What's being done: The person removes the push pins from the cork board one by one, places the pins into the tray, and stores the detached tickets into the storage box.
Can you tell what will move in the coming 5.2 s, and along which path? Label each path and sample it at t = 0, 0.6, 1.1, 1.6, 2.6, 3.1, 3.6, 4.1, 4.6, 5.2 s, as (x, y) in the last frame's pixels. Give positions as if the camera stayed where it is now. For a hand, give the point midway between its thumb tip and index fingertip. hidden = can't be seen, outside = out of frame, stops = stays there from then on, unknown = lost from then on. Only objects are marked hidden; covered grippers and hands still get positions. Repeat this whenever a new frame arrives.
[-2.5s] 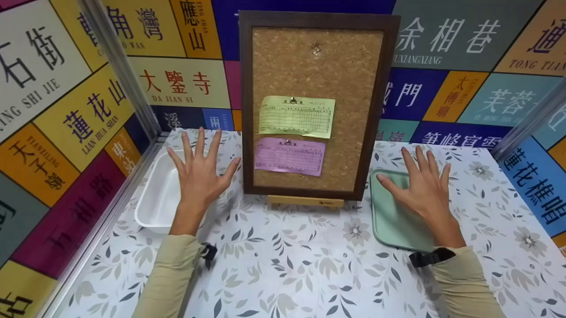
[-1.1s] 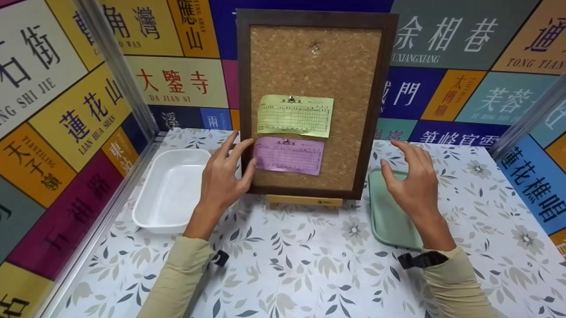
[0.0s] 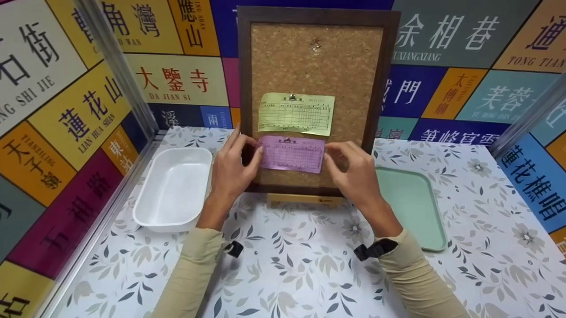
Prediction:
metal push pin: (288, 139) (288, 139) (288, 139) (288, 139) (286, 139) (285, 138) (285, 140) (287, 142) (302, 146) (337, 151)
right hand: (331, 148) (309, 146) (297, 142) (294, 139) (292, 137) (291, 136) (291, 138) (293, 140) (308, 144) (343, 148)

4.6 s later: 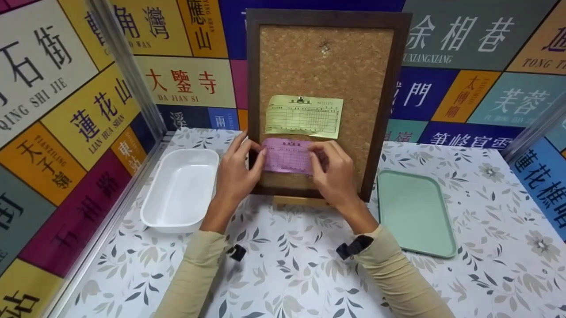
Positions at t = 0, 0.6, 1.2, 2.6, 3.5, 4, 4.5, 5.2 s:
pink paper ticket: (294, 156) (292, 153) (287, 154) (263, 162) (232, 172) (218, 176) (210, 185) (198, 190)
metal push pin: (310, 149) (345, 154) (381, 160) (402, 167) (399, 173) (399, 176) (397, 179) (396, 183)
left hand: (268, 147) (263, 145) (257, 140) (227, 139) (208, 135) (198, 137) (198, 146) (191, 152)
right hand: (315, 147) (351, 151) (387, 157) (410, 165) (407, 170) (407, 172) (406, 175) (402, 181)

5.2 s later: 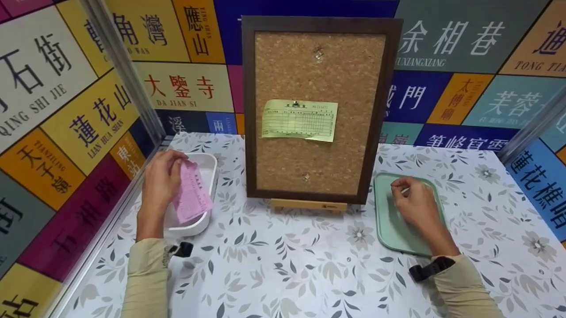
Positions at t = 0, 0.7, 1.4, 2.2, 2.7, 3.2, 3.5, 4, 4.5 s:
pink paper ticket: (191, 193) (193, 197) (187, 206) stops
metal push pin: (392, 185) (390, 196) (391, 200) (391, 199) (392, 201) hidden hidden hidden hidden
left hand: (188, 156) (196, 166) (203, 164) (210, 162) (215, 159) (228, 154) (237, 150) (253, 138) (265, 133)
right hand: (398, 183) (399, 194) (398, 197) (397, 189) (396, 182) (390, 174) (390, 166) (375, 154) (349, 139)

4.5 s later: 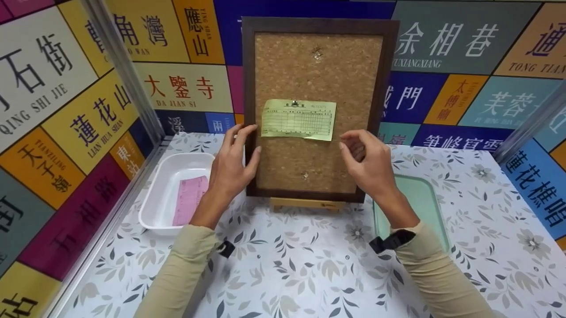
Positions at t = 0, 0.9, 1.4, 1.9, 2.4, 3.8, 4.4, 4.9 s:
metal push pin: (294, 102) (294, 102) (294, 102) (294, 102) (294, 103) (294, 104) (298, 108) (305, 109)
right hand: (347, 138) (316, 117) (307, 111) (299, 103) (299, 100) (300, 103) (303, 108) (312, 107)

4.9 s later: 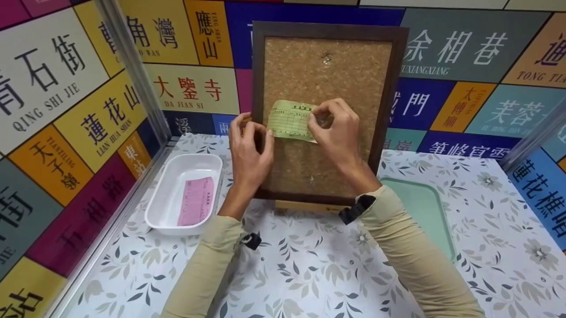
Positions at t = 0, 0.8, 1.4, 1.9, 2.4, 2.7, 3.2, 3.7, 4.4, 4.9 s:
yellow-green paper ticket: (302, 122) (300, 128) (297, 134) (285, 152) (278, 160) (269, 162) (261, 164) (246, 172) (230, 176) (217, 178)
metal push pin: (312, 113) (329, 121) (349, 130) (367, 143) (382, 160) (391, 169) (400, 174) (402, 176) (402, 181) (402, 183)
left hand: (273, 129) (272, 129) (265, 131) (257, 135) (249, 140) (242, 141) (233, 144) (228, 144) (217, 141) (206, 143)
right hand: (320, 111) (337, 118) (357, 128) (374, 141) (388, 157) (396, 166) (405, 171) (408, 172) (408, 177) (408, 180)

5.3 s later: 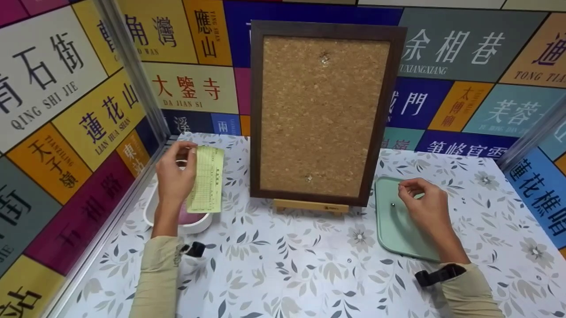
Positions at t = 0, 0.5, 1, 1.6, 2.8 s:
yellow-green paper ticket: (206, 179) (199, 184) (195, 189) (196, 192) (197, 199)
metal push pin: (400, 184) (399, 187) (397, 193) (397, 198) (396, 204)
left hand: (201, 144) (196, 148) (197, 156) (193, 161) (193, 165)
right hand: (406, 182) (405, 185) (402, 190) (401, 196) (402, 202)

